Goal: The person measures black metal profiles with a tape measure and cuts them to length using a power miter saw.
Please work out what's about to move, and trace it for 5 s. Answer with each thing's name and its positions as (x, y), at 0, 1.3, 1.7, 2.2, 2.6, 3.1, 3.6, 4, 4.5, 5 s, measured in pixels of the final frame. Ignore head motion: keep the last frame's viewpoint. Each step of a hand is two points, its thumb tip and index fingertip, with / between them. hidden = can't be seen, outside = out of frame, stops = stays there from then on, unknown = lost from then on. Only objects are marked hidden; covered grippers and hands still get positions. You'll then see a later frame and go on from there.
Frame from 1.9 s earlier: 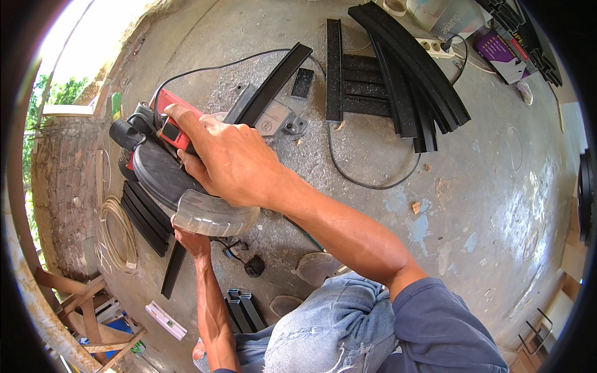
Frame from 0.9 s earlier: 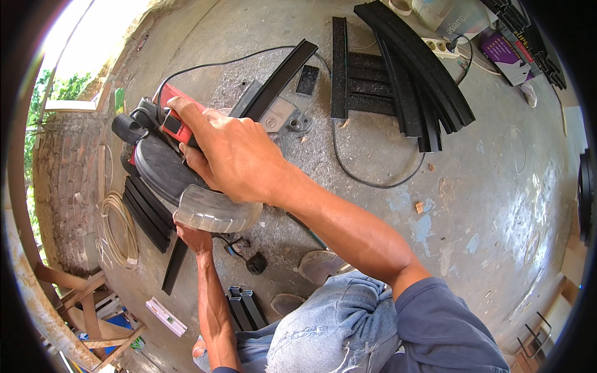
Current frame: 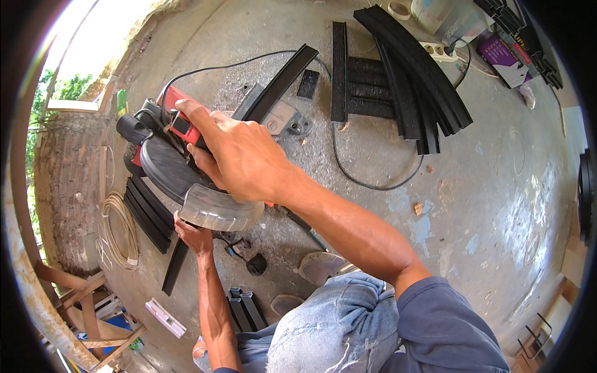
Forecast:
red and black miter saw: (191, 168) (177, 164) (174, 167) (178, 162) stops
long black metal profile: (180, 250) (206, 212) (202, 220) (198, 223) (196, 225) stops
left hand: (204, 214)/(179, 210) (237, 187)/(227, 178) (232, 190)/(225, 180) (231, 190)/(221, 183) (230, 191)/(217, 183) (229, 195)/(218, 190) (228, 192)/(215, 186) (230, 191)/(217, 184) (229, 193)/(216, 186) (226, 194)/(217, 191)
right hand: (199, 151)/(192, 104) (196, 104)/(197, 107) (185, 101)/(190, 112) (170, 111)/(179, 113) (162, 110)/(176, 113) stops

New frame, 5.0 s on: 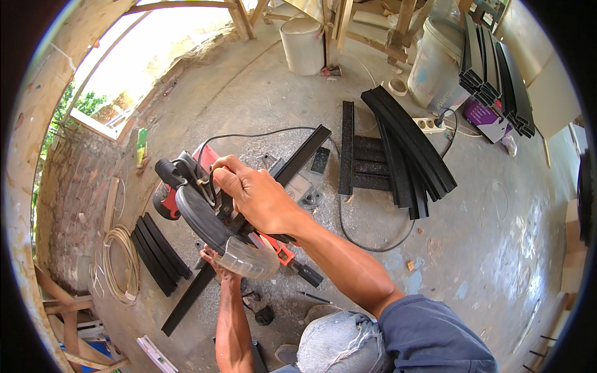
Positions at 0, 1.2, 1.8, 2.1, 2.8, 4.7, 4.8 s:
right hand: (218, 172)/(223, 174) (222, 174)/(224, 175) (222, 178)/(225, 177) (224, 178)/(228, 177) (223, 178)/(223, 179) (228, 184)/(227, 182) (228, 184)/(227, 182)

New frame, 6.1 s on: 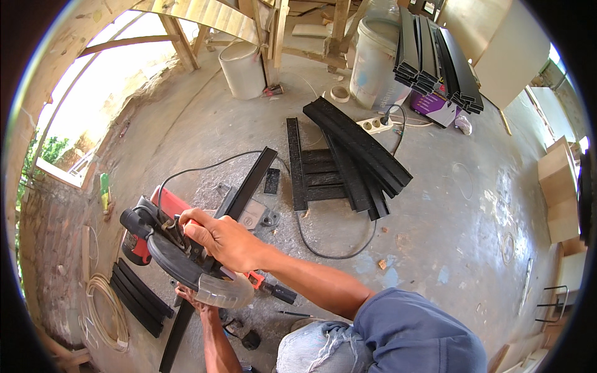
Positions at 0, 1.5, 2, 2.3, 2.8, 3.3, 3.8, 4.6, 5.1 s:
right hand: (189, 226)/(188, 222) (192, 225)/(190, 221) (196, 230)/(193, 224) (200, 231)/(196, 224) (199, 232)/(195, 224) (204, 235)/(199, 227) (211, 238)/(204, 228) (215, 241)/(205, 228) (202, 232)/(195, 224)

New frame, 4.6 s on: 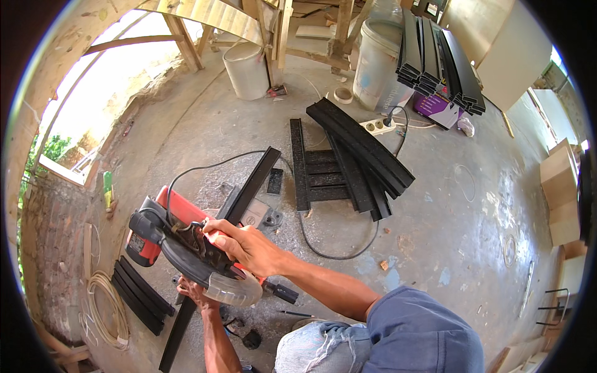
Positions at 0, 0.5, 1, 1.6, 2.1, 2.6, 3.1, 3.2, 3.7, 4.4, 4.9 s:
red and black miter saw: (196, 256) (197, 254) (172, 230) (167, 221) stops
long black metal profile: (187, 310) (188, 308) (186, 315) (191, 300) (200, 314) (237, 335) (242, 326) (241, 323) (226, 329) stops
short black metal profile: hidden hidden (241, 201) (241, 201) (241, 201) (256, 190) (266, 212) (263, 214) (240, 257) (129, 371) outside
left hand: (216, 279)/(203, 275) (214, 277)/(204, 275) (213, 279)/(203, 270) (200, 312)/(173, 294) (193, 341)/(182, 329) (224, 355)/(217, 342) (230, 340)/(226, 324) (229, 337)/(225, 321) (224, 337)/(201, 315) outside/(138, 369) outside
right hand: (218, 239)/(208, 226) (205, 230)/(198, 222) (122, 177)/(130, 173) (155, 143)/(161, 150) (269, 210)/(266, 209) (264, 168)/(265, 173) (282, 186)/(273, 180) (278, 200)/(272, 193) (257, 256)/(251, 240) (245, 338)/(229, 343) (263, 351)/(245, 344)

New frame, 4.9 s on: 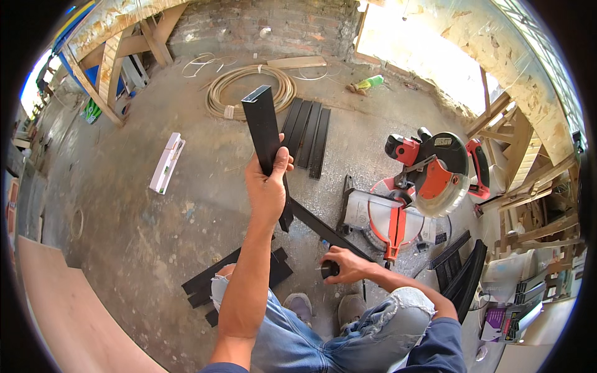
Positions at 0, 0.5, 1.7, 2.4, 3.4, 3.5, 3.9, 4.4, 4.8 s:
short black metal profile: (269, 149) (333, 182) (311, 183) (272, 181) (258, 174) stops
black tape measure with yellow blade: (329, 269) (365, 186) (377, 226) (392, 214) stops
left hand: (285, 148)/(285, 141) (345, 172)/(349, 175) (275, 159)/(314, 162) (215, 143)/(239, 145) (189, 143)/(212, 144) stops
right hand: (329, 279)/(324, 260) (351, 193)/(373, 183) (379, 222)/(373, 215) (393, 217)/(391, 201) (398, 218)/(399, 198) stops

